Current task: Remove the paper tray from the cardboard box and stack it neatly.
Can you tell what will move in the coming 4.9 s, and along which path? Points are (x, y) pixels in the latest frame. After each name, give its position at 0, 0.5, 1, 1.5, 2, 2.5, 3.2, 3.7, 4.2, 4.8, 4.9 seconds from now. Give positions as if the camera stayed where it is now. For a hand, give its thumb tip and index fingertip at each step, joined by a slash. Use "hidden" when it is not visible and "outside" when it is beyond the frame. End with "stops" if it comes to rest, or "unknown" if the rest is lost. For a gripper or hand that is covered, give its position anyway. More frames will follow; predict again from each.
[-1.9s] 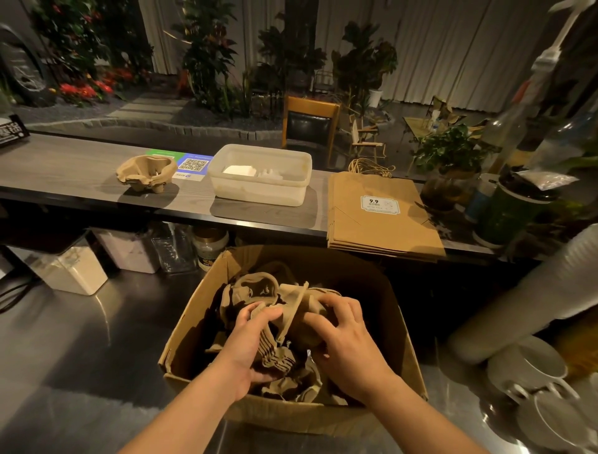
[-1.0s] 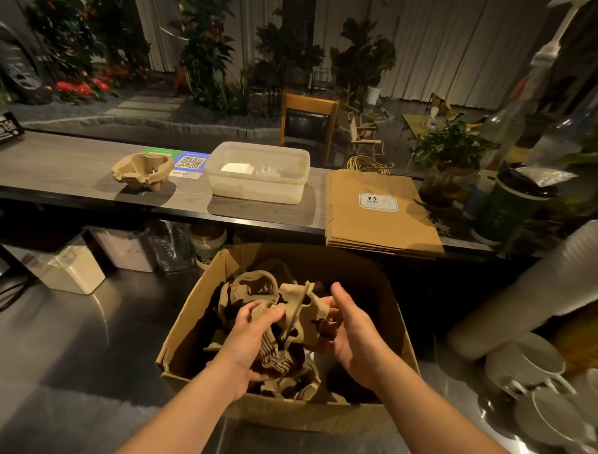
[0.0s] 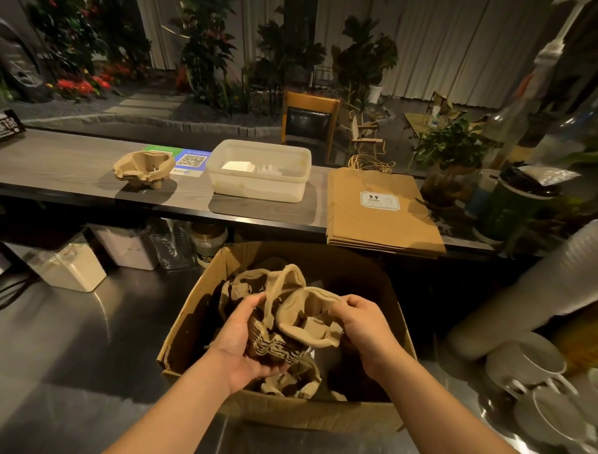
stack of brown pulp cup trays: (271, 337) (279, 341) (284, 349) (281, 336) (292, 336) (282, 330) stops
brown pulp cup tray: (309, 316) (319, 296) (318, 309) (318, 315) (303, 324) hidden hidden hidden hidden hidden hidden
left hand: (268, 296)/(286, 310) (273, 296)/(295, 314) (281, 296)/(294, 303) (286, 298)/(287, 289) (308, 314)/(297, 287) (283, 313)/(275, 293) (279, 313)/(273, 297) (285, 316)/(274, 299) (280, 313)/(274, 298) stops
right hand: (326, 305)/(322, 309) (320, 302)/(317, 306) (325, 296)/(317, 297) (326, 302)/(321, 301) (306, 309)/(318, 296) (350, 304)/(357, 296) (343, 353)/(336, 305) (336, 349)/(329, 308) (333, 351)/(336, 313) (340, 328)/(340, 320) (340, 321)/(345, 327)

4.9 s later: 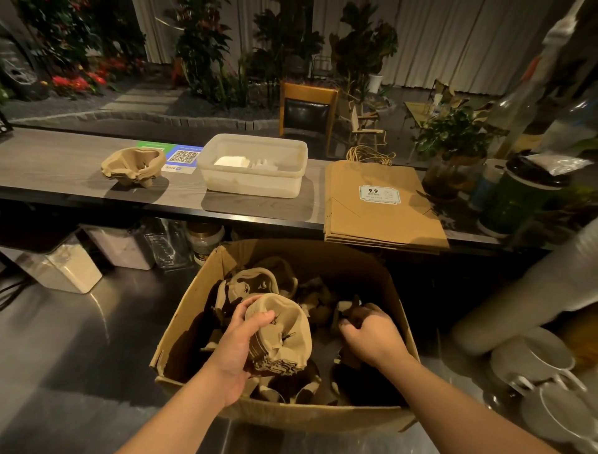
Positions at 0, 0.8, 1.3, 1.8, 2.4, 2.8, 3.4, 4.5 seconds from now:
stack of brown pulp cup trays: (278, 335) (273, 337) (261, 329) (259, 324) (258, 321) (256, 323) (266, 337) (269, 345)
brown pulp cup tray: (349, 318) (322, 315) (292, 314) (293, 309) (293, 304) (291, 307) (310, 313) (303, 324)
left hand: (274, 314)/(270, 299) (278, 312)/(266, 299) (272, 300)/(255, 289) (277, 305)/(256, 286) (289, 315)/(253, 283) (279, 308)/(253, 283) (269, 304)/(263, 293) (271, 315)/(284, 303)
right hand: (340, 320)/(345, 326) (340, 307)/(336, 325) (294, 348)/(289, 332) (292, 381)/(276, 347) (288, 368)/(279, 349) (289, 370)/(266, 343) (325, 314)/(329, 271) (304, 301)/(298, 273)

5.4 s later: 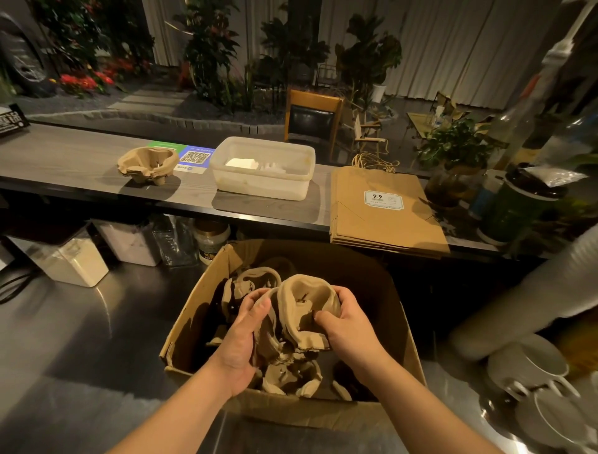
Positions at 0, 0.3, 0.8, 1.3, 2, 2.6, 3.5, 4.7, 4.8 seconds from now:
stack of brown pulp cup trays: (271, 332) (280, 329) (281, 329) (273, 319) (270, 316) (269, 315) (260, 313) (271, 316) (270, 318)
brown pulp cup tray: (307, 312) (298, 314) (287, 320) hidden hidden hidden hidden hidden hidden
brown pulp cup tray: (292, 376) (292, 376) (292, 376) (292, 376) (299, 373) (299, 368) (308, 298) (315, 321) (313, 315)
left hand: (275, 299)/(276, 293) (284, 312)/(276, 288) (281, 311)/(274, 289) (268, 304)/(265, 284) (258, 297)/(257, 285) (257, 295)/(258, 285) (272, 302)/(255, 279) (278, 307)/(264, 283) (281, 305)/(267, 284)
right hand: (312, 310)/(321, 285) (306, 311)/(311, 288) (295, 319)/(301, 293) (327, 303)/(328, 306) (309, 363)/(329, 355) (316, 361)/(320, 362) (323, 304)/(310, 316) (320, 295)/(318, 301) (322, 291)/(321, 297)

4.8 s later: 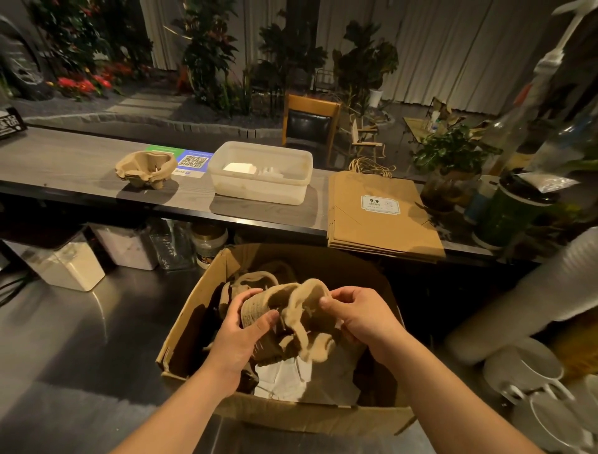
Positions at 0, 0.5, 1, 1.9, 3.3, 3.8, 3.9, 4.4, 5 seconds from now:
stack of brown pulp cup trays: (268, 322) (270, 331) (268, 334) (236, 315) (242, 323) (244, 340) (244, 340) (244, 339) (241, 335)
brown pulp cup tray: (311, 320) (303, 322) (281, 328) hidden hidden hidden hidden hidden hidden
brown pulp cup tray: (253, 283) (253, 283) (253, 283) (275, 298) (303, 292) (283, 317) (279, 316) (271, 310) (282, 322)
left hand: (279, 309)/(265, 289) (269, 304)/(276, 294) (277, 315)/(276, 293) (222, 297)/(226, 285) (225, 300)/(235, 290) (251, 314)/(253, 299) (253, 316)/(254, 299) (248, 319)/(253, 299) (235, 309)/(252, 294)
right hand: (320, 295)/(319, 301) (305, 291)/(298, 282) (284, 303)/(275, 281) (278, 289)/(288, 273) (324, 285)/(311, 292) (284, 302)/(283, 293) (280, 300)/(278, 291) (276, 302)/(266, 282) (290, 292)/(277, 284)

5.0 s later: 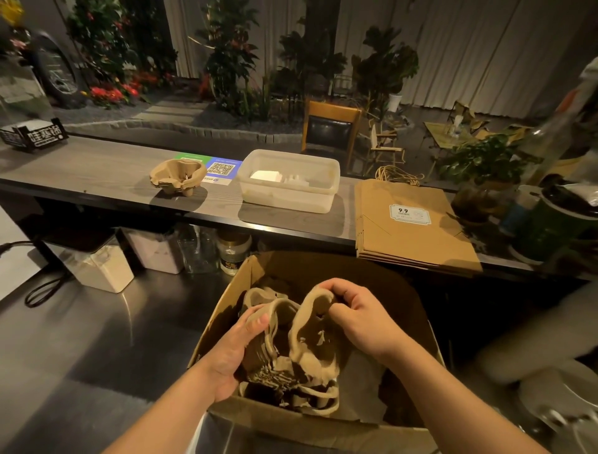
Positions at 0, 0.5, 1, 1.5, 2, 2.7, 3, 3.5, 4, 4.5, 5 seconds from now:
stack of brown pulp cup trays: (273, 346) (271, 343) (270, 345) (268, 327) (271, 330) (271, 328) (273, 332) (271, 347) (272, 351) (271, 348) (277, 350)
brown pulp cup tray: (315, 335) (289, 335) (280, 339) hidden hidden hidden hidden hidden hidden hidden hidden
brown pulp cup tray: (313, 400) (313, 400) (313, 400) (313, 400) (308, 392) (335, 349) (353, 330) (303, 325) (289, 337) (281, 339) (289, 339)
left hand: (269, 321)/(281, 304) (270, 317)/(277, 301) (275, 328)/(277, 298) (254, 311)/(264, 298) (259, 309)/(266, 301) (257, 312)/(266, 298) (262, 314)/(269, 298) (269, 324)/(279, 313) (264, 314)/(273, 316) (275, 330)/(282, 310) (276, 319)/(281, 304)
right hand: (321, 303)/(309, 296) (294, 312)/(276, 284) (279, 318)/(269, 288) (320, 335)/(316, 337) (330, 397)/(341, 401) (347, 349)/(347, 344) (348, 317)/(342, 323) (306, 300)/(303, 292) (292, 310)/(288, 298) (283, 314)/(277, 289) (284, 313)/(284, 288)

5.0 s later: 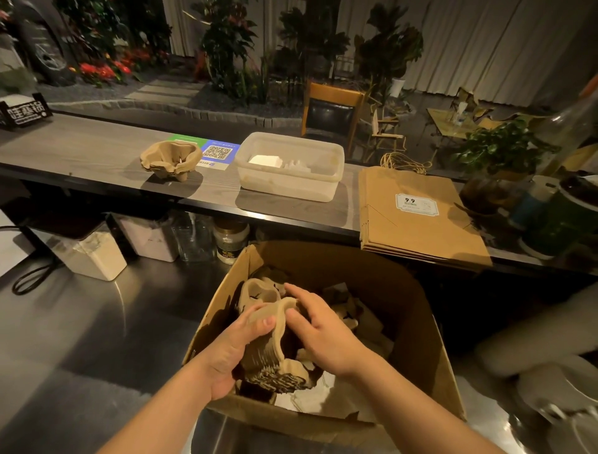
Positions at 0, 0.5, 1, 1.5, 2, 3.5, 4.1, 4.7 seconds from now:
stack of brown pulp cup trays: (277, 346) (279, 333) (278, 329) (278, 327) (278, 329) (269, 329) (273, 337) (276, 338)
brown pulp cup tray: (343, 307) (343, 307) (343, 307) (333, 307) (329, 321) (316, 322) (322, 335) (315, 333)
left hand: (276, 315)/(281, 297) (264, 307)/(274, 292) (264, 304)/(274, 295) (264, 306)/(274, 295) (260, 305)/(270, 293) (281, 309)/(263, 293) (284, 318)/(270, 297) (289, 323)/(277, 297)
right hand: (284, 307)/(284, 281) (348, 316)/(357, 309) (310, 317)/(319, 286) (308, 337)/(318, 301) (311, 345)/(329, 308) (316, 297)/(321, 301) (307, 332)/(290, 307) (319, 310)/(320, 288)

